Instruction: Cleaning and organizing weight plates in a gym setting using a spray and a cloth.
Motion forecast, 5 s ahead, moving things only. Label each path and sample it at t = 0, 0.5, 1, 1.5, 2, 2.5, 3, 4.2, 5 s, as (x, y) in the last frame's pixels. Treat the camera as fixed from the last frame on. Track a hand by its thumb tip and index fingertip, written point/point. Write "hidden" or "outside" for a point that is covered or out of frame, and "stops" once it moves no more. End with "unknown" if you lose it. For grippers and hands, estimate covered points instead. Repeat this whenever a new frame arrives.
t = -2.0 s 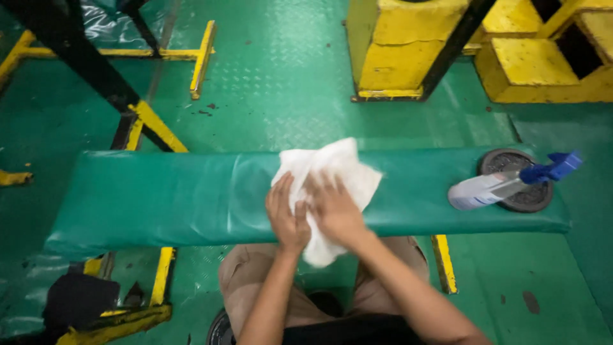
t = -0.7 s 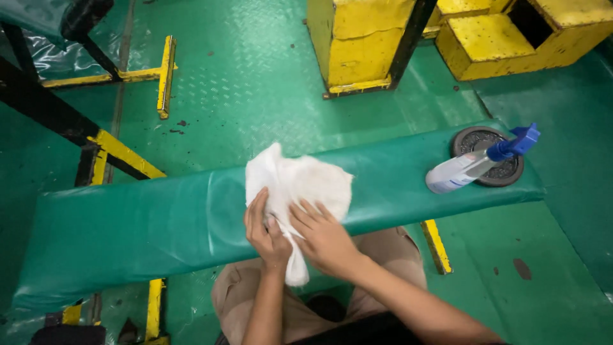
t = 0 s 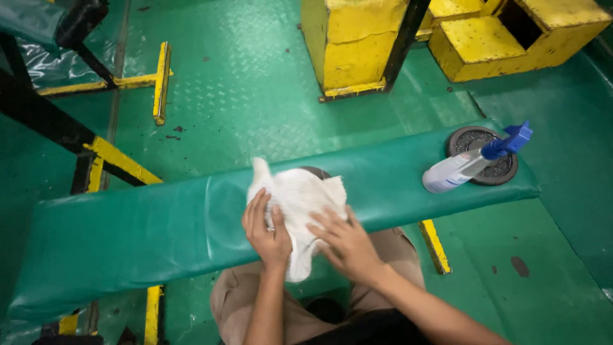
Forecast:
white cloth: (297, 206) (299, 197) (303, 198) (303, 203) (286, 193) (297, 205) (310, 207) (319, 224) (328, 224)
larger black weight plate: (308, 192) (308, 192) (308, 192) (308, 192) (308, 192) (308, 192) (308, 192) (308, 192) (300, 206)
left hand: (276, 207)/(270, 195) (281, 205)/(273, 193) (283, 204)/(277, 195) (280, 206)/(275, 198) (273, 211)/(264, 194) (262, 216)/(259, 196) (254, 218)/(256, 197) (257, 216)/(261, 196) (311, 224)/(293, 190)
right hand: (319, 243)/(307, 221) (295, 220)/(298, 196) (298, 214)/(304, 204) (311, 213)/(310, 192) (279, 206)/(280, 179) (296, 204)/(298, 179) (316, 202)/(315, 177) (325, 249)/(316, 225) (328, 217)/(328, 193)

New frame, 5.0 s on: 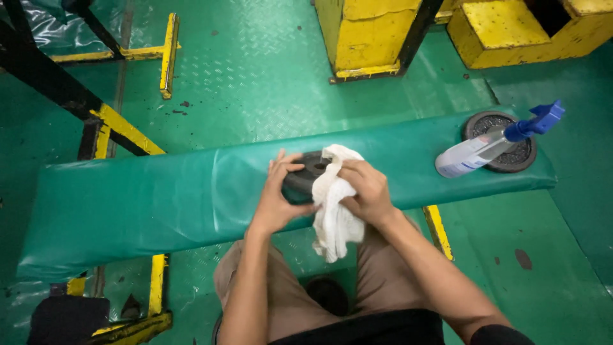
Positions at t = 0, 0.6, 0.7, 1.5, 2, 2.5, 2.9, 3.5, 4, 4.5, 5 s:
white cloth: (335, 203) (353, 171) (334, 171) (274, 154) (305, 184) (343, 224) (363, 192) (364, 201) (335, 217) (253, 177) (242, 188)
larger black weight plate: (312, 176) (279, 148) (263, 149) (269, 164) (280, 163) (276, 163) (174, 190) (120, 196) stops
left hand: (317, 203)/(301, 167) (266, 155)/(264, 152) (243, 151)/(249, 149) (229, 165)/(244, 151) (239, 161)/(260, 173) (254, 159)/(259, 157) (145, 185)/(152, 198) (280, 186)/(262, 172) (280, 189)/(276, 178) (277, 200)/(258, 188) (254, 243)/(247, 240)
right hand: (336, 196)/(337, 172) (380, 149)/(373, 148) (332, 167)/(332, 156) (269, 151)/(257, 128) (292, 161)/(301, 129) (348, 222)/(336, 213) (322, 213)/(312, 192) (340, 216)/(338, 176) (390, 204)/(379, 186) (314, 270)/(321, 268) (313, 292)/(314, 279)

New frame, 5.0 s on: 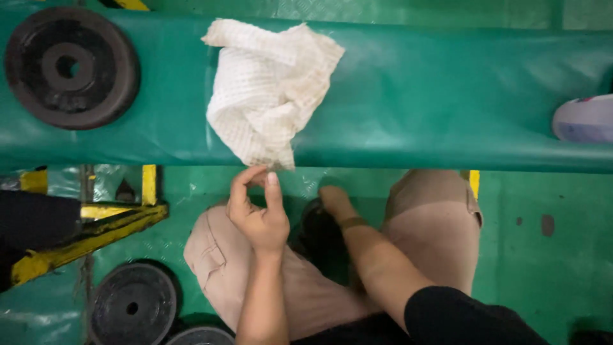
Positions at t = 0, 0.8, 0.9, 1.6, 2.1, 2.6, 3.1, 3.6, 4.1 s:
black lettered weight plate: hidden (307, 191) (305, 184) (429, 173) (419, 94) (420, 92) (419, 98) (413, 99) (409, 86)
left hand: (273, 174)/(264, 168) (260, 163)/(258, 163) (257, 160)/(257, 162) (337, 167)/(327, 125) (383, 102)/(359, 55) (393, 114)/(362, 54) (378, 121)/(373, 60) (408, 81)/(399, 28) (394, 107)/(368, 62)
right hand: (319, 210)/(322, 197) (308, 184)/(306, 172) (302, 186)/(304, 176) (482, 162)/(464, 142) (474, 108)/(488, 114) (479, 145)/(542, 103) (408, 162)/(485, 65) (391, 162)/(486, 66) (417, 153)/(481, 72)

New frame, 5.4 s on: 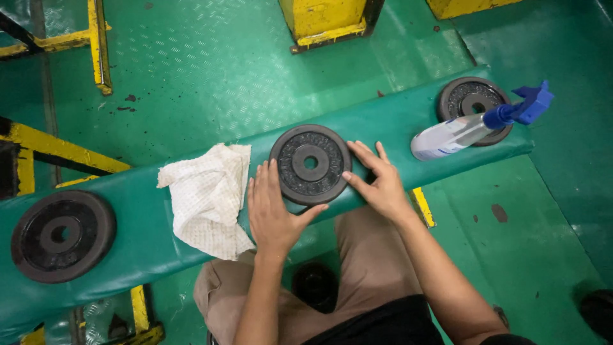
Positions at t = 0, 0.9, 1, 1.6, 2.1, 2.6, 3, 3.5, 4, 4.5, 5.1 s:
black lettered weight plate: (310, 164) (310, 164) (310, 164) (318, 144) (309, 163) (301, 173) stops
clear spray bottle with blue trigger: (469, 129) (469, 129) (469, 129) (469, 129) (469, 129) (469, 129) (468, 124) (466, 131) (464, 139) (464, 139) (390, 130)
left hand: (326, 205)/(270, 160) (323, 207)/(274, 165) (322, 208)/(277, 168) (278, 206)/(236, 175) (298, 203)/(258, 171) (293, 206)/(257, 175) (343, 194)/(270, 148) (338, 197)/(277, 136) (344, 191)/(295, 119) (332, 207)/(298, 127) (326, 198)/(301, 128)
right hand: (345, 178)/(349, 145) (329, 208)/(335, 142) (330, 207)/(324, 149) (339, 113)/(345, 129) (322, 121)/(332, 129) (458, 171)/(525, 171) (443, 115)/(509, 82) (440, 120)/(493, 94) (437, 125)/(501, 105) (436, 125)/(494, 99) (354, 137)/(383, 110)

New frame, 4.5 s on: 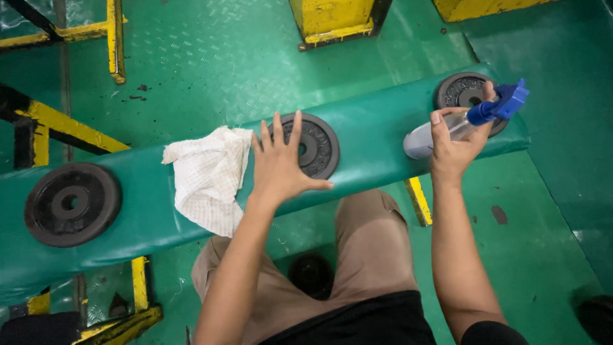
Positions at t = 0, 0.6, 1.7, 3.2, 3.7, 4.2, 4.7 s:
black lettered weight plate: (472, 103) (472, 103) (475, 129) (285, 145) (289, 143) stops
clear spray bottle with blue trigger: (457, 127) (384, 114) stops
left hand: (328, 190)/(298, 111) (322, 181)/(301, 112) (263, 124)/(266, 100) (246, 144)/(234, 116) (257, 143)/(251, 114) (258, 136)/(260, 110) (238, 143)/(249, 108)
right hand: (432, 114)/(488, 89) (351, 122)/(381, 97) (485, 123)/(501, 130) (317, 130)/(321, 118) (332, 139)/(327, 122) (311, 172)/(338, 129) (296, 194)/(338, 137)

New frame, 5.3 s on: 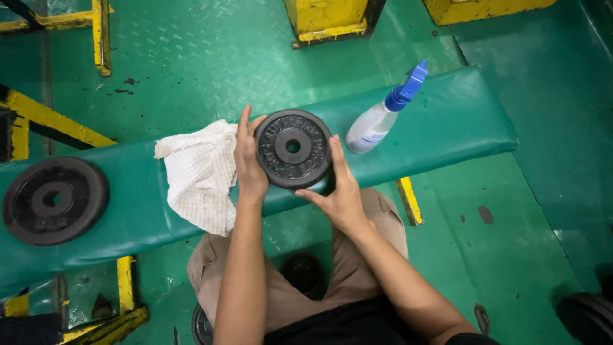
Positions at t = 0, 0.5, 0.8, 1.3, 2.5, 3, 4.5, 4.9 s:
black lettered weight plate: (293, 147) (293, 147) (292, 147) (313, 200) (474, 104) (452, 110) stops
small black weight plate: (303, 271) (303, 271) (303, 271) (303, 271) (303, 271) (303, 271) (275, 232) (260, 228)
left hand: (250, 138)/(247, 107) (248, 144)/(245, 116) (249, 144)/(246, 116) (238, 143)/(245, 115) (280, 149)/(270, 120) (276, 172)/(271, 153) (232, 208)/(231, 204) (221, 179)/(217, 177)
right hand: (297, 196)/(334, 138) (299, 198)/(319, 141) (288, 197)/(294, 147) (316, 244)/(317, 202) (440, 128)/(470, 112) (342, 235)/(343, 232) (282, 230)/(288, 226) (263, 269)/(264, 260)

